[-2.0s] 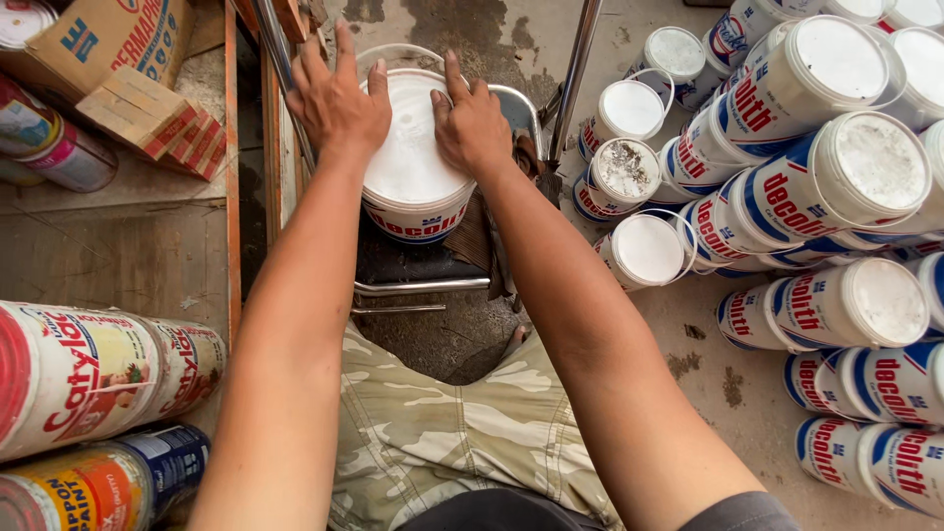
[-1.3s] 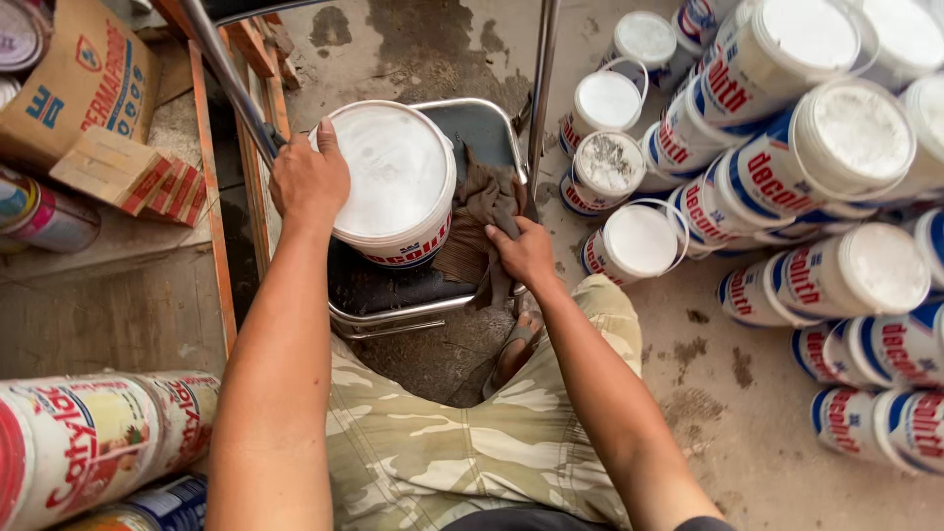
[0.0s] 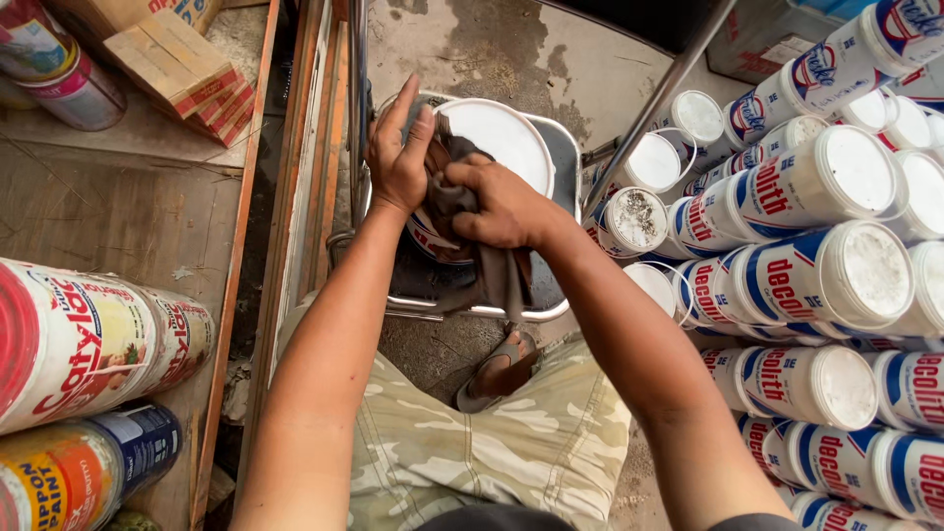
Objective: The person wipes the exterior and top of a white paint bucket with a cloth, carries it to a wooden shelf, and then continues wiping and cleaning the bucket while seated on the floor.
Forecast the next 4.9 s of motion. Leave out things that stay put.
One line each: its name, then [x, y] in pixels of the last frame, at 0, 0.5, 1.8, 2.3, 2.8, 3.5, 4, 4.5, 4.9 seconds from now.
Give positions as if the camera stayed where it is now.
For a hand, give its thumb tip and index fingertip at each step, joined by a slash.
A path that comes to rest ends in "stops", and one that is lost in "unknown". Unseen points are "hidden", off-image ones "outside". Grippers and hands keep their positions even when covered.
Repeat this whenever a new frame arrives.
white Decolith paint bucket: [484, 170] [528, 211] stops
brown cloth rag: [472, 221] [651, 310] [624, 328] [638, 323] [650, 310] [633, 332] [608, 311] [682, 260] [589, 289]
left hand: [423, 113]/[414, 77] [626, 260]/[611, 218] [542, 225]/[504, 247] [613, 358]/[583, 255] [611, 273]/[610, 218] [602, 234]/[620, 252] [551, 161]/[563, 214] [576, 310]/[565, 276] [566, 194]/[556, 203]
right hand: [465, 232]/[453, 201] [646, 268]/[651, 255] [638, 318]/[632, 302] [616, 263]/[592, 281] [640, 289]/[631, 242] [595, 314]/[639, 236] [645, 269]/[665, 271] [744, 147]/[731, 160] [554, 322]/[594, 231]

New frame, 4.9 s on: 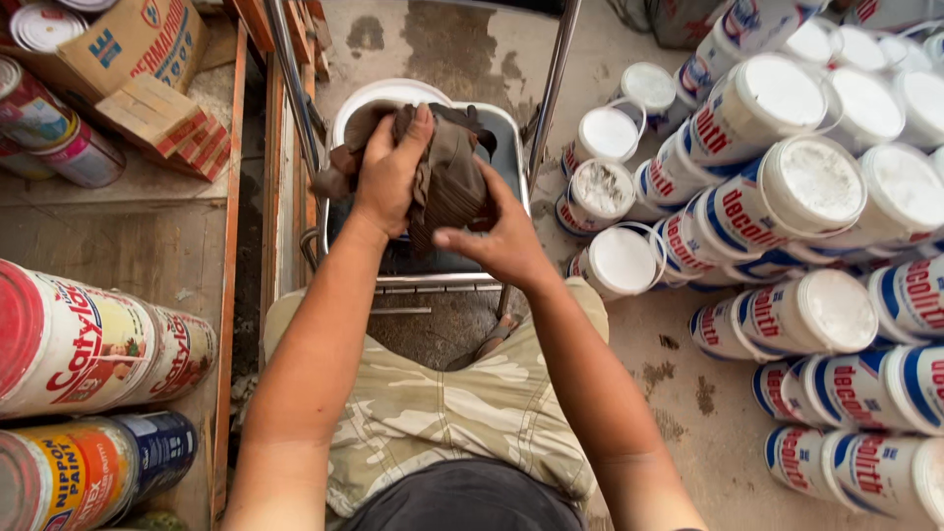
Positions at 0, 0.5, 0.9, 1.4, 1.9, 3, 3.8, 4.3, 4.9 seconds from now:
white Decolith paint bucket: [381, 111] [381, 111] [381, 111] [381, 111] hidden [401, 147] [404, 150] [401, 155] [400, 165]
brown cloth rag: [435, 174] [430, 163] [437, 168] [461, 110] [451, 160] [433, 150] [409, 168] [431, 140] [420, 137]
left hand: [418, 111]/[426, 127] [444, 142]/[430, 122] [412, 108]/[385, 77] [427, 104]/outside [506, 49]/[452, 69] [345, 113]/[341, 116] [342, 100]/[361, 110] [347, 89]/[361, 103] [341, 93]/[362, 112]
right hand: [446, 229]/[481, 156] [472, 201]/[491, 146] [535, 200]/[535, 137] [542, 220]/[534, 147] [464, 171]/[486, 131] [412, 175]/[441, 173] [398, 193]/[398, 182] [417, 138]/[428, 119] [397, 135]/[389, 115]

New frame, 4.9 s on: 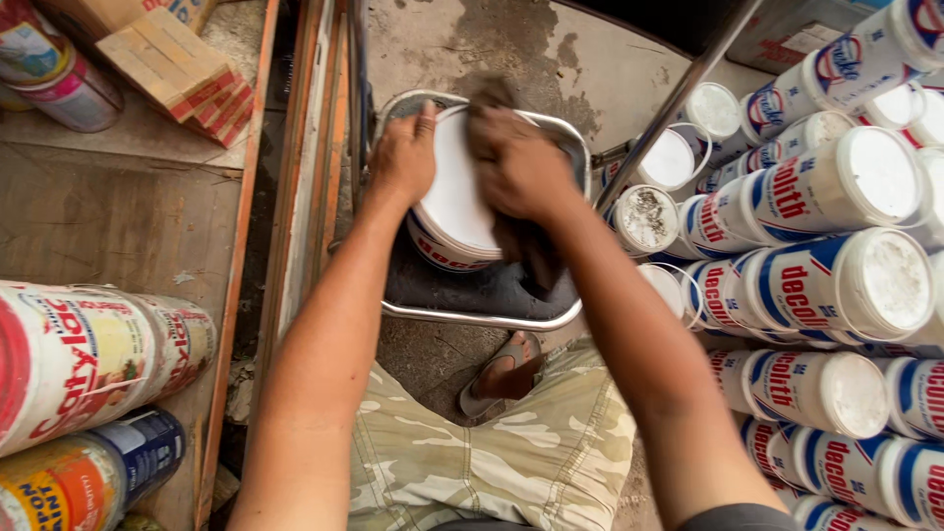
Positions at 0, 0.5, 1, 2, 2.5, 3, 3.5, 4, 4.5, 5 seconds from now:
white Decolith paint bucket: [465, 189] [477, 182] [476, 187] [491, 189] [492, 189] [490, 179] [491, 182] [493, 202] [494, 223] [492, 219]
brown cloth rag: [513, 184] [532, 184] [546, 205] [490, 280] [496, 277] [546, 241] [553, 108] [530, 293] [518, 318] [547, 289]
left hand: [426, 108]/[438, 123] [432, 115]/[442, 125] [432, 114]/[443, 122] [431, 107]/[439, 126] [440, 112]/[436, 123] [449, 107]/[449, 110] [452, 100]/[450, 105] [423, 146]/[392, 160] [416, 214]/[397, 223] [483, 138]/[456, 118]
right hand: [487, 177]/[480, 148] [467, 231]/[464, 222] [543, 229]/[535, 223] [475, 243]/[475, 243] [550, 239]/[543, 222] [546, 181]/[548, 173] [491, 115]/[483, 90] [542, 208]/[564, 201] [525, 241]/[541, 234] [535, 194]/[542, 196]

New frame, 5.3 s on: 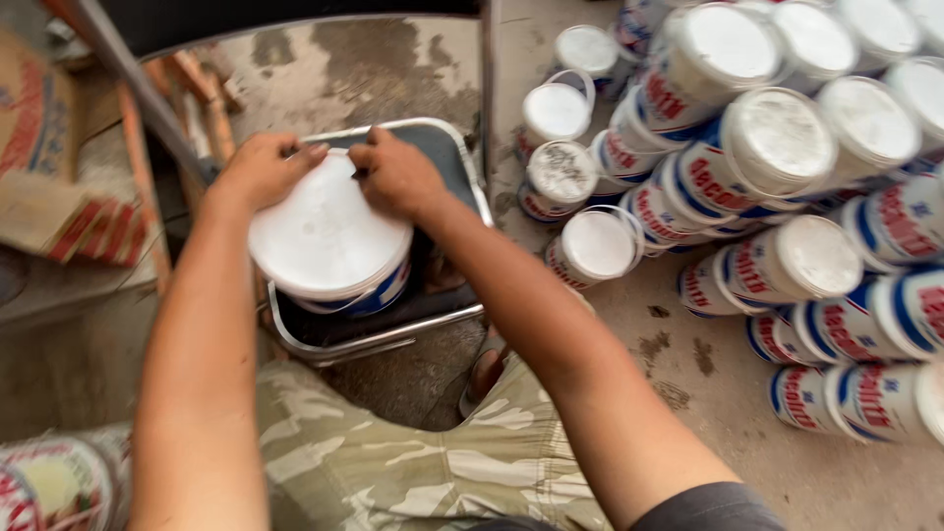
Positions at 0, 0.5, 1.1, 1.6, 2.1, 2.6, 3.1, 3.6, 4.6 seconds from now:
white Decolith paint bucket: [332, 232] [343, 237] [340, 246] [336, 249] [348, 244] [344, 246] [338, 245] [344, 244] [356, 232]
brown cloth rag: [435, 258] [426, 329] [426, 211] [344, 204] [454, 253] [412, 275] [415, 240] [358, 387] [303, 347]
left hand: [326, 157]/[317, 165] [292, 170]/[278, 191] [219, 227]/[245, 242] [198, 233]/[252, 244] [246, 217]/[246, 241] [249, 206]/[255, 218] [241, 201]/[251, 218] [240, 202]/[255, 225] [240, 198]/[260, 212]
right hand: [359, 183]/[363, 180] [397, 246]/[401, 239] [351, 186]/[353, 192] [307, 307]/[301, 317] [416, 186]/[385, 178] [398, 256]/[400, 245] [340, 186]/[324, 177] [357, 315]/[358, 321] [286, 302]/[300, 308]

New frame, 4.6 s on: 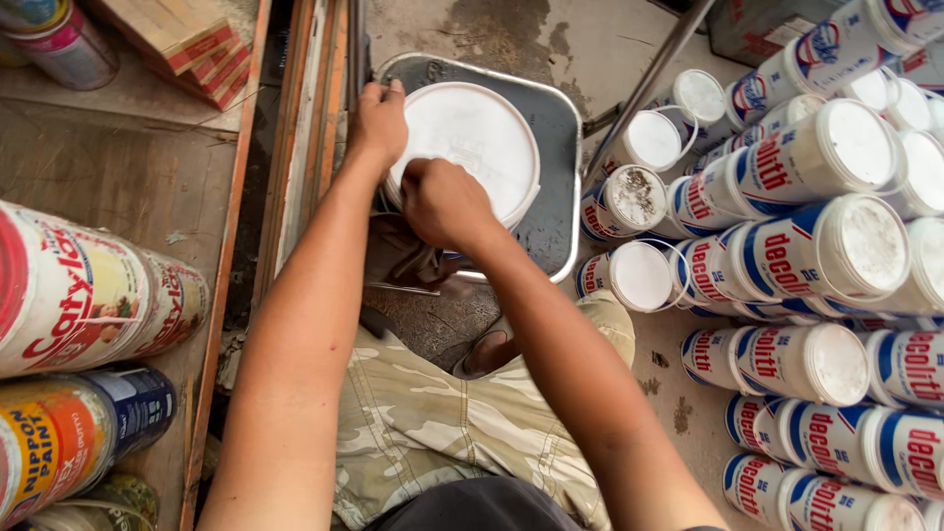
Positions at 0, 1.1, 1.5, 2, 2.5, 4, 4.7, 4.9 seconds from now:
white Decolith paint bucket: [463, 165] [420, 165] [420, 165] [420, 165] [420, 165] [443, 172] [491, 183] [479, 170]
brown cloth rag: [410, 248] [564, 295] [618, 214] [556, 182] [509, 179] [448, 141] [610, 249] [615, 245]
left hand: [396, 83]/[400, 106] [612, 237]/[599, 223] [603, 211]/[610, 189] [540, 132]/[541, 127] [505, 128]/[511, 130] [400, 113]/[396, 107] [530, 229]/[515, 185] [525, 248]/[528, 182]
right hand: [416, 198]/[420, 210] [568, 255]/[565, 237] [587, 229]/[580, 203] [560, 225]/[573, 222] [551, 200]/[573, 214] [403, 160]/[427, 166] [661, 268]/[651, 285] [638, 276]/[631, 254]

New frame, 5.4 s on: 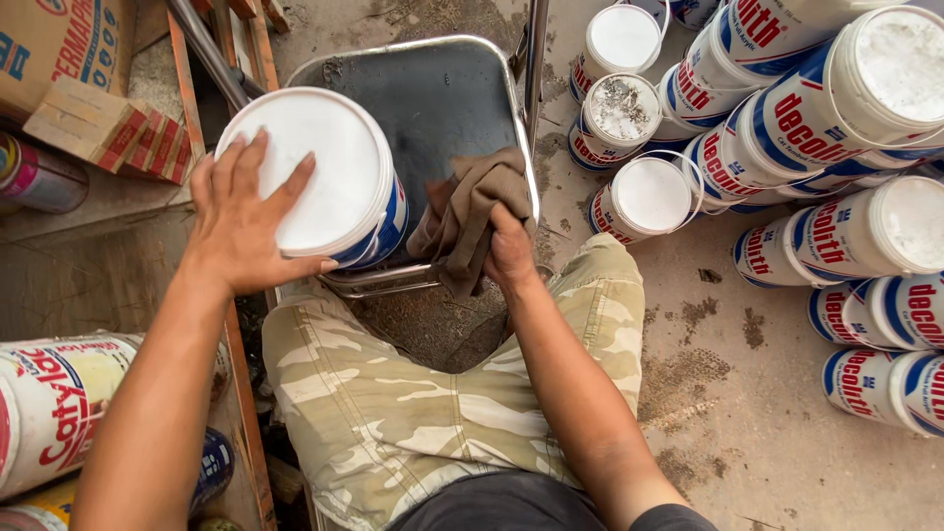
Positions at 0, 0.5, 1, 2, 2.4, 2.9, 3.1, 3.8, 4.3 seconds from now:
white Decolith paint bucket: [316, 181] [322, 182] [293, 240] [315, 276] [283, 250] [266, 257] [267, 267] [312, 241] [305, 237]
brown cloth rag: [472, 214] [432, 241] [391, 196] [327, 195] [406, 231] [313, 163] [300, 175] [426, 195] [389, 216]
left hand: [331, 267]/[301, 152] [248, 82]/[255, 135] [217, 156]/[226, 162] [238, 180]/[260, 211] [153, 167]/[187, 187] [153, 173]/[182, 189] [142, 199]/[175, 210] [221, 209]/[246, 234] [251, 211]/[248, 211]
right hand: [495, 212]/[453, 182] [418, 279]/[415, 281] [374, 232]/[365, 236] [311, 198]/[330, 216] [393, 253]/[401, 268] [304, 235]/[282, 190] [296, 188]/[311, 195] [421, 205]/[407, 192] [339, 279]/[344, 260]

